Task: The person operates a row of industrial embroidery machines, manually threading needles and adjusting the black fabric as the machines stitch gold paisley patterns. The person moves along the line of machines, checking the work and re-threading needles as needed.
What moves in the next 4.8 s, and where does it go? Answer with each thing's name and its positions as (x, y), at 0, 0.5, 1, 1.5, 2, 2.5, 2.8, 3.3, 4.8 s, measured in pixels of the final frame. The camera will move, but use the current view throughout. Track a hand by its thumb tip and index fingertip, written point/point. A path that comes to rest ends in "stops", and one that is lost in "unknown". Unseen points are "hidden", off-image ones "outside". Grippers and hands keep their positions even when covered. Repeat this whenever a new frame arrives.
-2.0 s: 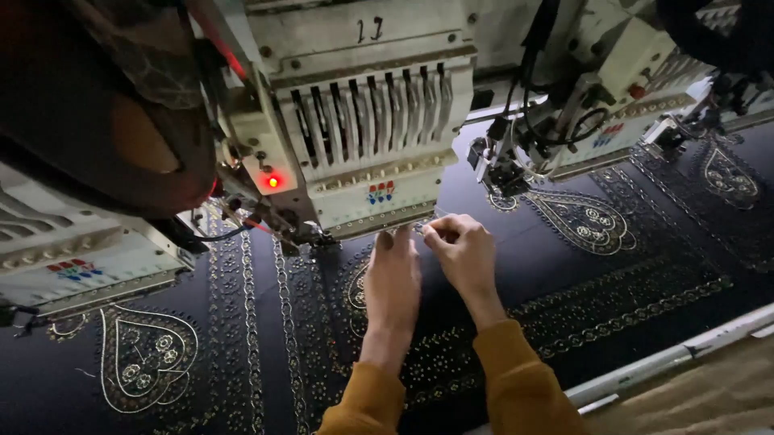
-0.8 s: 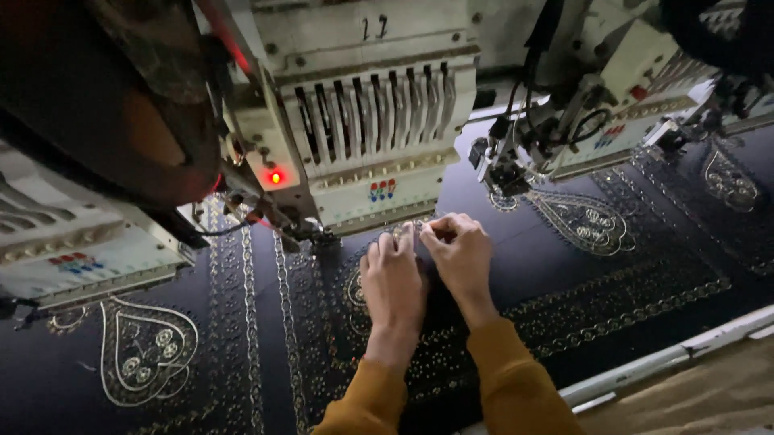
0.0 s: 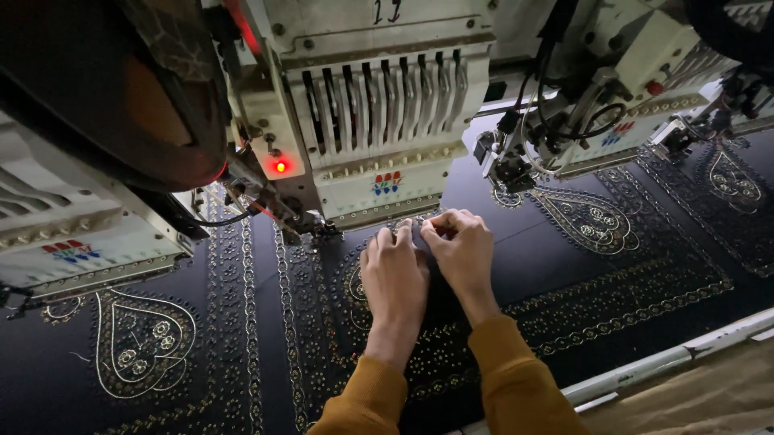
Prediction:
thin gold embroidery thread: (420, 222) (419, 224) (419, 223) (419, 223) (418, 222) (421, 222) (422, 220) (422, 244) (423, 241)
left hand: (413, 248)/(407, 227) (412, 250)/(408, 227) (412, 248)/(409, 225) (413, 249)/(408, 226) (412, 248)/(407, 225) (411, 247)/(406, 225) (412, 249)/(407, 226) (414, 237)/(421, 232) (406, 262)/(409, 260)
right hand: (425, 226)/(430, 224) (427, 226)/(430, 224) (425, 227)/(430, 223) (427, 226)/(431, 223) (426, 229)/(428, 223) (426, 225)/(429, 220) (428, 222)/(430, 216) (420, 259)/(425, 258) (432, 242)/(425, 245)

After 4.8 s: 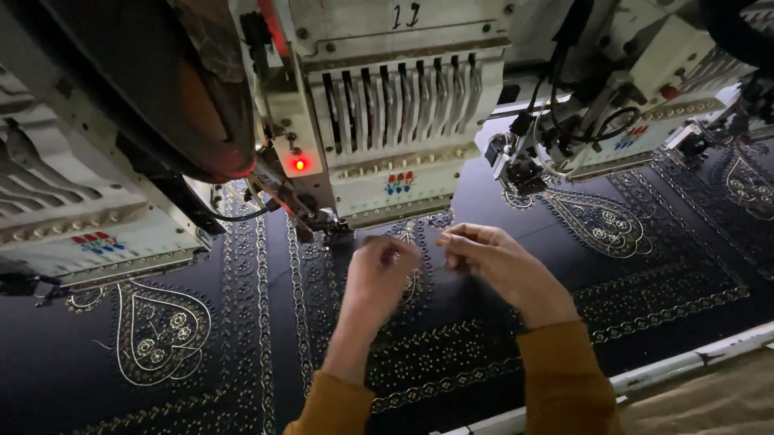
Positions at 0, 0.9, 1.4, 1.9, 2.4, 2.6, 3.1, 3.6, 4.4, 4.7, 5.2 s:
left hand: (417, 259)/(420, 258) (426, 270)/(441, 269) (423, 244)/(423, 240) (420, 250)/(428, 241) (418, 244)/(427, 236) (424, 240)/(433, 231) (413, 217)/(435, 269) (418, 242)/(422, 249) (400, 236)/(396, 247) (405, 251)/(395, 272) (402, 257)/(397, 272)
right hand: (443, 240)/(436, 243) (453, 236)/(446, 235) (455, 256)/(444, 246) (428, 251)/(427, 265) (431, 253)/(426, 257) (439, 243)/(433, 250) (437, 238)/(433, 241) (437, 244)/(433, 245) (433, 237)/(433, 233) (435, 228)/(439, 224) (436, 228)/(438, 224)

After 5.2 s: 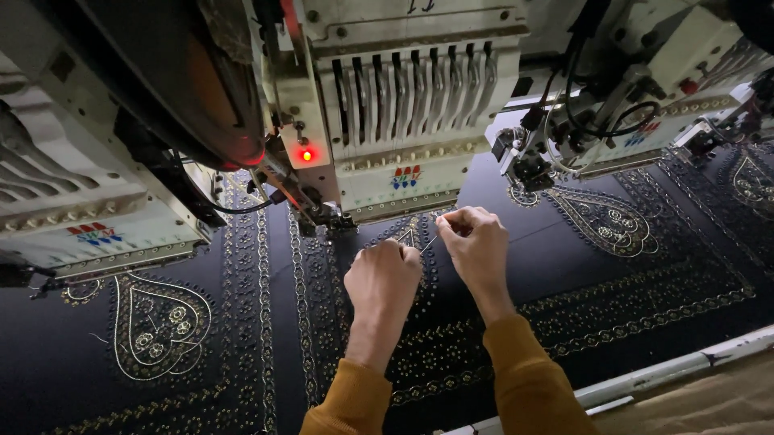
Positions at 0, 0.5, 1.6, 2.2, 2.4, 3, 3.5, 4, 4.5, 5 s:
thin gold embroidery thread: (429, 243) (429, 243) (428, 220) (441, 221) (442, 219) (445, 265) (434, 245) (421, 253) outside hidden
left hand: (407, 252)/(401, 268) (404, 252)/(400, 266) (419, 242)/(418, 233) (440, 215)/(439, 222) (434, 214)/(433, 219) (458, 340)/(471, 340) (415, 322)/(427, 307) (397, 333)/(406, 317) outside unknown
right hand: (441, 224)/(443, 220) (440, 222)/(444, 219) (434, 224)/(439, 212) (436, 225)/(438, 212) (440, 233)/(441, 214) (439, 234)/(440, 241) (435, 195)/(427, 198) (429, 207)/(429, 217) outside unknown

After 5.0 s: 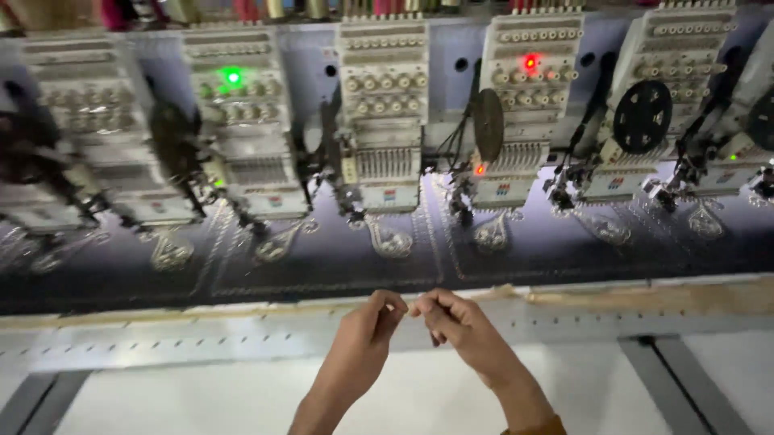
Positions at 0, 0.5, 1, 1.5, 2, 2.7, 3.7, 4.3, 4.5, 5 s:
left hand: (397, 313)/(400, 316) outside unknown
right hand: (422, 302)/(413, 317) outside unknown

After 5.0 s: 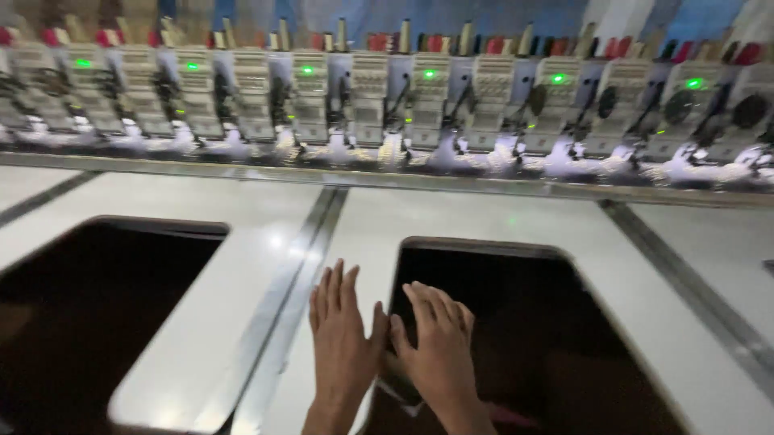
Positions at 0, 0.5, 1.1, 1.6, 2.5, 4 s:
left hand: (377, 304)/(357, 269) (463, 204)/(448, 187) (483, 144)/(476, 137) (479, 146)/(477, 143) (457, 156)/(456, 155) (459, 153)/(459, 156)
right hand: (395, 320)/(405, 288) (477, 213)/(484, 197) (490, 149)/(495, 140) (488, 145)/(489, 139) (472, 156)/(473, 158) (478, 156)/(477, 155)

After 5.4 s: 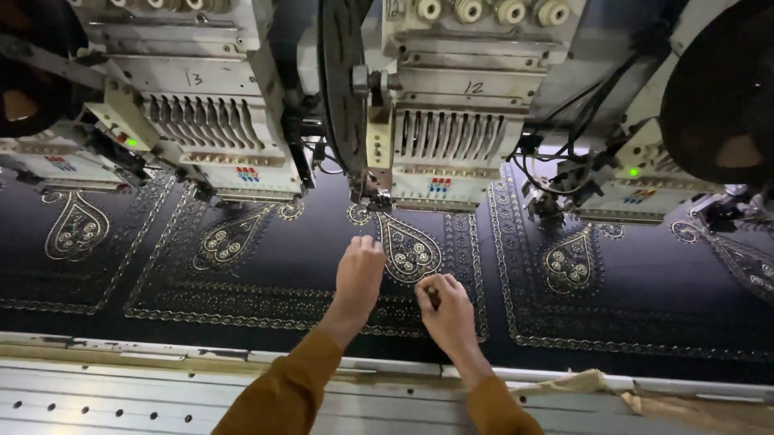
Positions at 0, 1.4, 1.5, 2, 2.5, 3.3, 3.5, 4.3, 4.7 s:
left hand: (371, 257)/(376, 256) (372, 290)/(371, 287) (368, 284)/(365, 291) (207, 273)/(216, 261) (373, 280)/(366, 283) (400, 283)/(393, 276) (400, 277)/(392, 277) (508, 301)/(519, 292) (649, 284)/(650, 288)
right hand: (421, 294)/(419, 292) (406, 302)/(415, 296) (407, 304)/(414, 300) (402, 312)/(415, 308) (396, 312)/(409, 302) (396, 303)/(409, 300) (406, 309)/(409, 308) (676, 334)/(689, 318) (695, 329)/(720, 309)

